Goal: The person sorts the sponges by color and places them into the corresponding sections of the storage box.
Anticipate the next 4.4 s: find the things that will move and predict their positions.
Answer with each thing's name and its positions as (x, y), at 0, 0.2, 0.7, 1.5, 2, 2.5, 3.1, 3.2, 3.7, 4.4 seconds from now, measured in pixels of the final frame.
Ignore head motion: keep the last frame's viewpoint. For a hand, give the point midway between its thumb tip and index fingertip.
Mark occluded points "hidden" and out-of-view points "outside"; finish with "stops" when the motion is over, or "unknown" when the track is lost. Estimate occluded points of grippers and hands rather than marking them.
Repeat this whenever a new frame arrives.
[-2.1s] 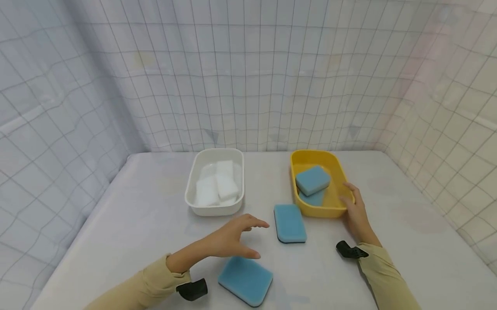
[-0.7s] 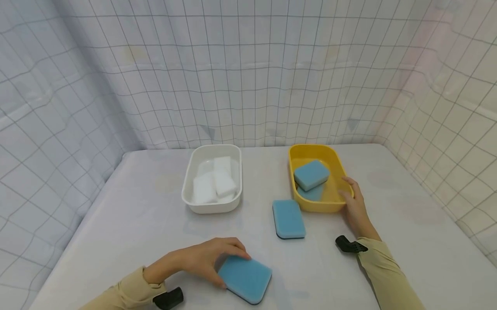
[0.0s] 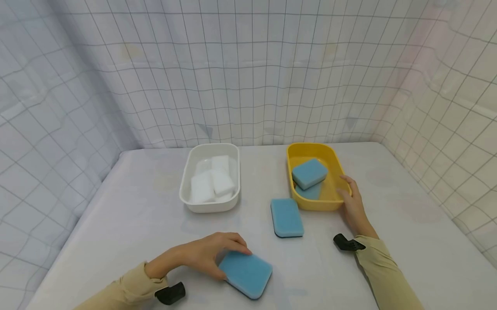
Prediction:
blue sponge with dark scouring pad: (246, 274) (248, 271) (256, 255) (272, 234) (281, 221) (290, 211) (298, 196) (298, 196) (303, 192) (309, 189)
left hand: (233, 266) (235, 263) (244, 249) (259, 230) (268, 218) (276, 208) (284, 195) (284, 194) (290, 190) (296, 186)

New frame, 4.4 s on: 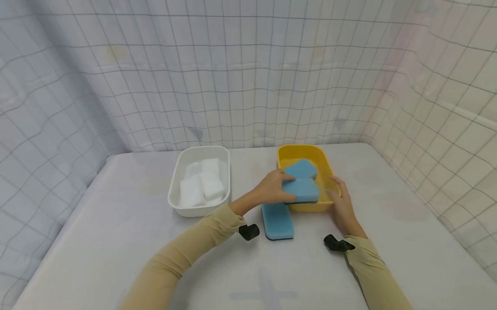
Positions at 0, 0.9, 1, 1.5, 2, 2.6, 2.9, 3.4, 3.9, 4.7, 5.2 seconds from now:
blue sponge with dark scouring pad: (300, 190) (305, 179) (304, 177) (303, 175) (301, 178) stops
blue sponge with dark scouring pad: (301, 170) (303, 159) stops
left hand: (287, 188) (292, 180) (291, 179) (291, 177) (289, 176) (278, 178) (272, 187) (267, 207) (265, 215) (266, 219) (264, 220)

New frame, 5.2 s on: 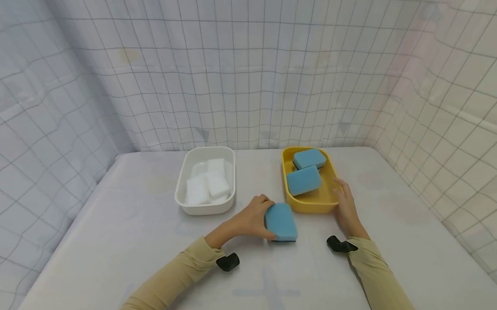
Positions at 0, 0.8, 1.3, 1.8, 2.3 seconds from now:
blue sponge with dark scouring pad: (281, 222) (289, 220) (299, 197) (305, 188) (309, 182)
left hand: (268, 219) (276, 216) (285, 195) (291, 188) (294, 183)

